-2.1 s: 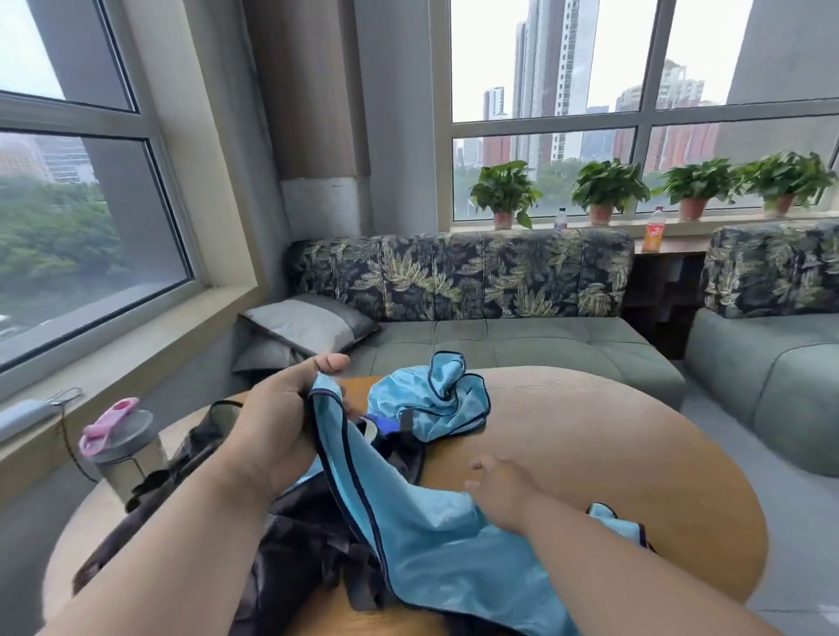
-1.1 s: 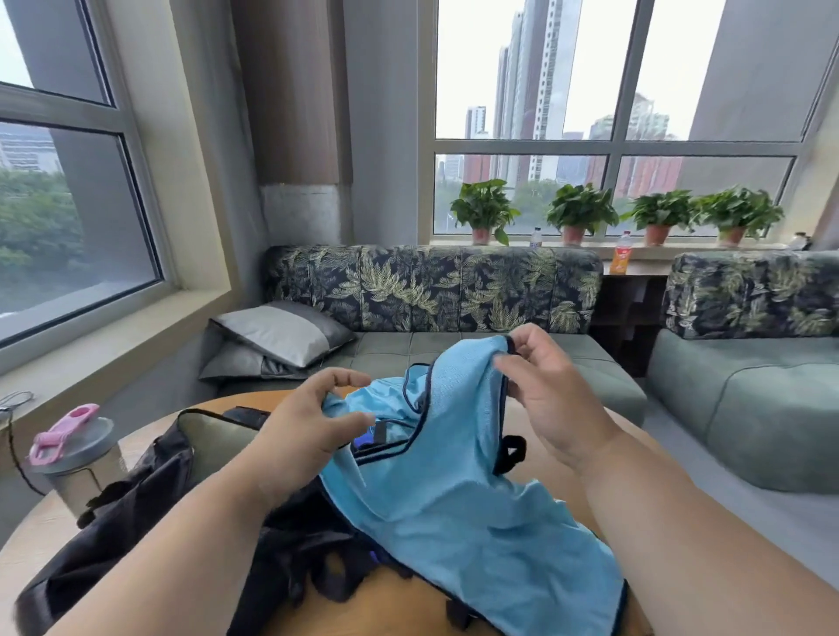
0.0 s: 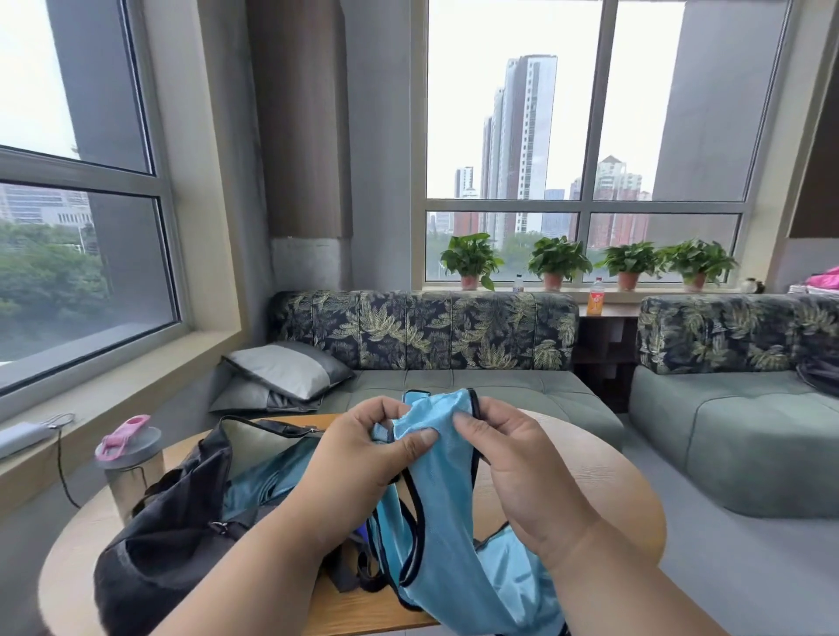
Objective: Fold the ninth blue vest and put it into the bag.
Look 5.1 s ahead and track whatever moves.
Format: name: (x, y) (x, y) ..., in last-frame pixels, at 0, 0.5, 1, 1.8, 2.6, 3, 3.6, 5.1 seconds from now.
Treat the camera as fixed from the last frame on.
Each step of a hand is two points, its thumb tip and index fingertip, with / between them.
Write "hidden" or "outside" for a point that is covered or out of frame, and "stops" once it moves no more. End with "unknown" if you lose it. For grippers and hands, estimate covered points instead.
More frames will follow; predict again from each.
light blue vest with black trim: (456, 538) (464, 542) (456, 556) (423, 564) (441, 545) (415, 465) (405, 514) (440, 500)
left hand: (436, 431)/(420, 430) (425, 434)/(417, 448) (420, 432)/(410, 458) (390, 428)/(389, 399) (340, 396)/(361, 394) (271, 275)/(283, 282) (273, 257)/(294, 265) (433, 379)/(405, 390)
right hand: (457, 412)/(436, 407) (465, 408)/(444, 412) (445, 433)/(429, 424) (398, 490)/(395, 483) (476, 418)/(477, 417) (566, 288)/(567, 282) (523, 284)/(514, 267) (449, 365)/(462, 376)

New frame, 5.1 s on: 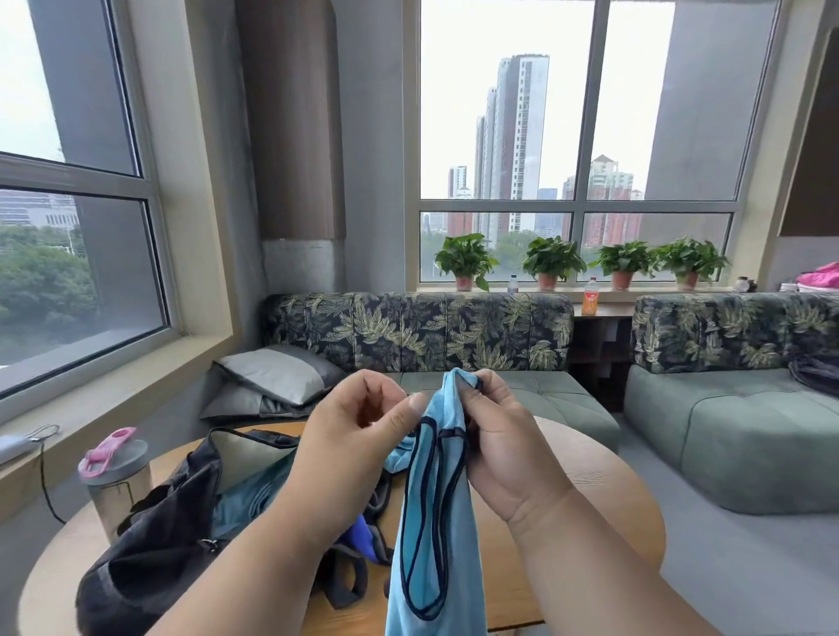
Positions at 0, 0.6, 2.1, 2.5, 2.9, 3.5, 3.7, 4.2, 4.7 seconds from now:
light blue vest with black trim: (439, 525) (450, 525) (409, 542) (411, 543) (439, 551) (402, 541) (404, 531) (396, 524) (397, 528)
left hand: (431, 397)/(401, 407) (430, 423)/(417, 409) (421, 425)/(425, 413) (405, 427)/(395, 418) (445, 432)/(421, 421) (385, 394)/(376, 360) (376, 389)/(383, 354) (360, 376)/(358, 341) (355, 374)/(349, 340)
right hand: (447, 379)/(460, 390) (454, 372)/(463, 384) (450, 425)/(455, 412) (450, 410)/(459, 402) (426, 401)/(434, 389) (417, 495)/(416, 500) (405, 526)/(433, 529) (400, 523)/(408, 484) (413, 506)/(422, 480)

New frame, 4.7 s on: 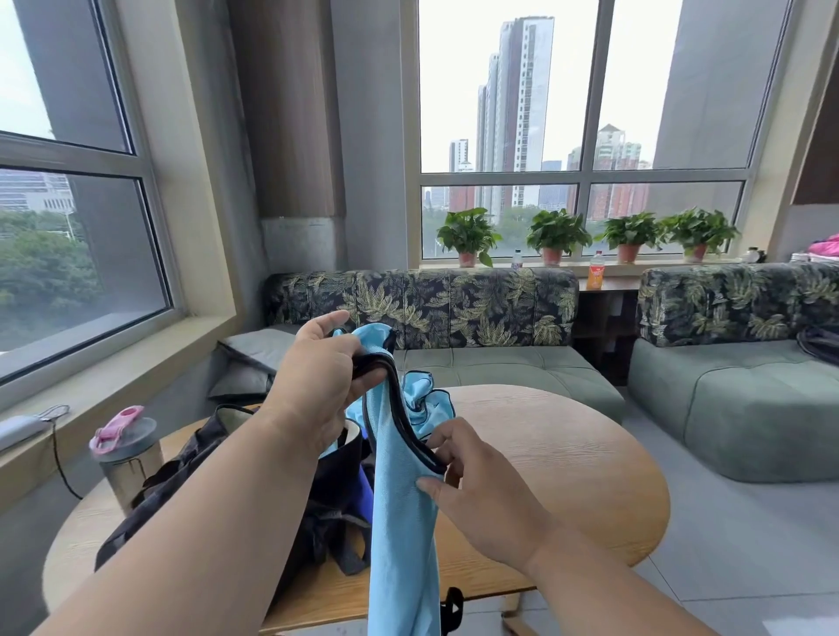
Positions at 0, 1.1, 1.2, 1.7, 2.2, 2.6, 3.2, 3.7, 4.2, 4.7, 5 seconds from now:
light blue vest with black trim: (404, 498) (439, 485) (436, 481) (430, 469) (443, 481) (433, 498) (442, 498) (467, 512) (477, 513) (475, 503) (464, 467)
left hand: (357, 347)/(351, 313) (317, 348)/(347, 314) (312, 355)/(348, 338) (317, 323)/(329, 303) (398, 445)/(439, 470) (403, 422)/(418, 428) (381, 406)/(402, 415) (422, 458)/(425, 471) (428, 453)/(441, 493) (412, 416)/(426, 414) (422, 352)/(438, 359)
right hand: (419, 477)/(428, 451) (462, 431)/(467, 434) (466, 424)/(467, 422) (446, 427)/(441, 397) (455, 410)/(424, 398) (460, 413)/(438, 425) (467, 410)/(451, 415) (461, 416)/(455, 424) (463, 404)/(463, 414) (485, 411)/(476, 416) (512, 393)/(493, 389)

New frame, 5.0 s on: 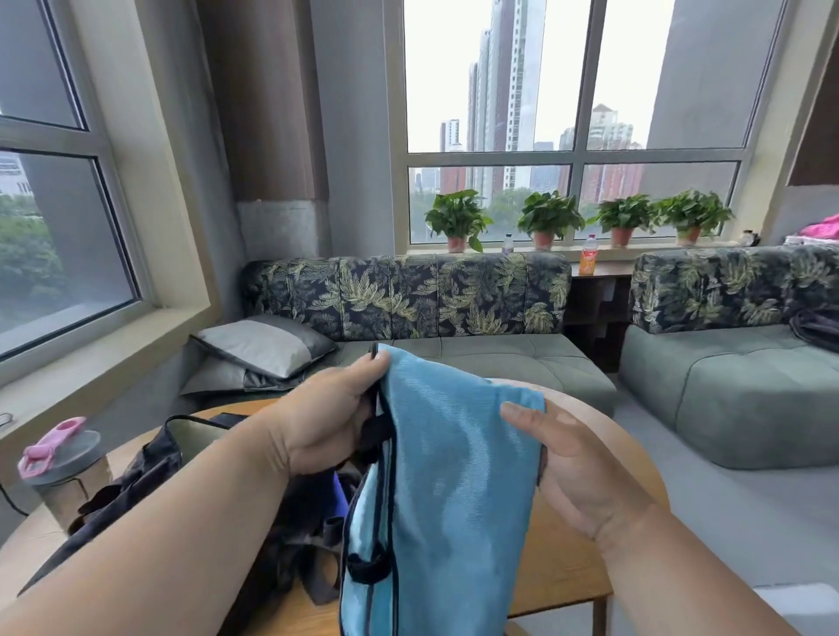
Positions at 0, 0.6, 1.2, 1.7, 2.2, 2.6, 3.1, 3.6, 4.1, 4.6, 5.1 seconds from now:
light blue vest with black trim: (443, 498) (458, 485) (475, 471) (468, 475) (447, 491) (433, 489) (416, 518) (449, 513) (485, 346) (457, 520) (456, 550)
left hand: (395, 360)/(414, 367) (418, 337)/(430, 350) (395, 325)/(415, 339) (394, 335)/(417, 349) (350, 405)/(363, 448) (369, 423)/(419, 450) (369, 437)/(385, 447) (411, 425)/(380, 407) (424, 300)/(427, 283) (396, 600)/(408, 563) (393, 621)/(404, 581)
right hand: (501, 409)/(478, 402) (497, 416)/(468, 413) (496, 378)/(475, 376) (485, 408)/(468, 392) (459, 407)/(427, 415) (440, 415)/(411, 426) (468, 439)/(447, 441) (492, 453)/(480, 453) (534, 283)/(549, 259) (516, 582)/(500, 576) outside/(505, 635)

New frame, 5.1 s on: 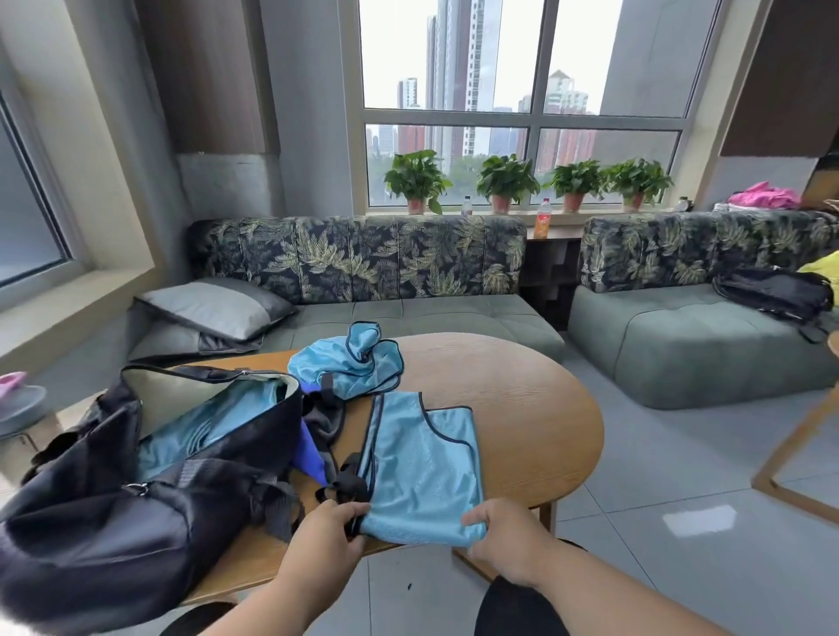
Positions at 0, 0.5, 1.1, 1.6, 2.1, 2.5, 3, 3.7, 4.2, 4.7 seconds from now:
light blue vest with black trim: (419, 475) (417, 464) (428, 448) (429, 449) (415, 355) (432, 462) (438, 461) (436, 471) (431, 470) (428, 470)
left hand: (364, 539)/(373, 506) (355, 508)/(363, 493) (389, 405)/(381, 382) (411, 458)/(397, 426) (370, 435)/(342, 395) (360, 519)/(368, 463) (397, 517)/(417, 493) (396, 521)/(410, 499) (394, 525)/(407, 498) (395, 517)/(405, 493)
right hand: (469, 564)/(464, 539) (485, 481)/(483, 485) (464, 424)/(474, 424) (456, 451)/(453, 446) (446, 359)/(431, 355) (434, 524)/(409, 486) (447, 501)/(433, 471) (491, 441)/(479, 442) (471, 423)/(464, 422) (490, 439)/(480, 427)

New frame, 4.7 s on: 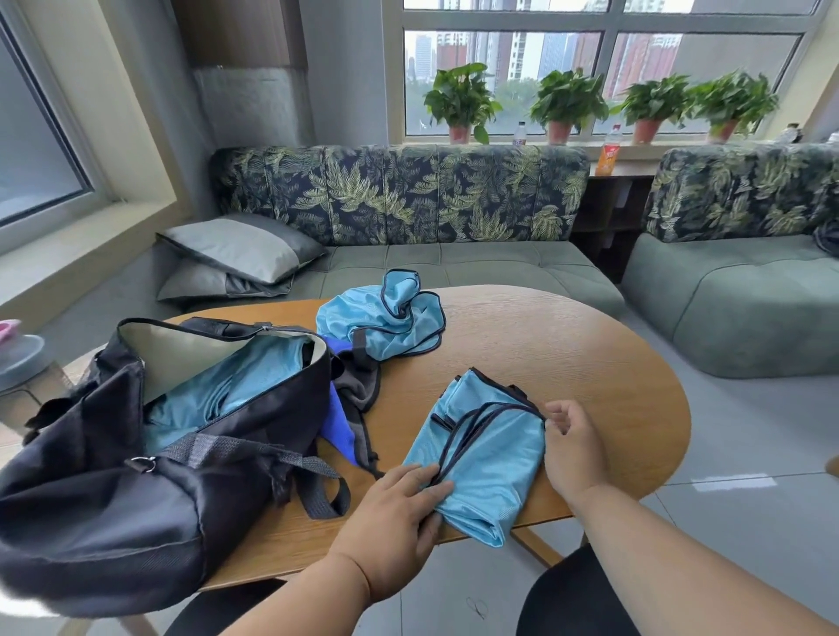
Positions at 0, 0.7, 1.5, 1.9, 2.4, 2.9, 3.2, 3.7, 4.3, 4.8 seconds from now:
light blue vest with black trim: (477, 455) (460, 464) (452, 467) (452, 463) (454, 467) (418, 483) (352, 493) (253, 384) (208, 418) (187, 399)
black duffel bag: (164, 459) (164, 459) (164, 459) (164, 459) (164, 459) (164, 459) (164, 459) (215, 479) (210, 484) (199, 469)
left hand: (438, 510)/(450, 480) (431, 555)/(440, 506) (410, 439)/(405, 459) (413, 457)/(396, 453) (419, 448)/(403, 474) (382, 466)/(352, 450) (300, 453)/(288, 429) (135, 346)/(123, 322) (133, 339)/(151, 323) (120, 312)/(123, 319)
right hand: (554, 423)/(543, 408) (495, 529)/(466, 493) (491, 447)/(484, 450) (498, 445)/(500, 455) (479, 461)/(490, 452) (442, 508)/(437, 425) (346, 473)/(342, 448) (262, 349)/(253, 357) (209, 385)/(212, 385) (179, 339)/(162, 348)

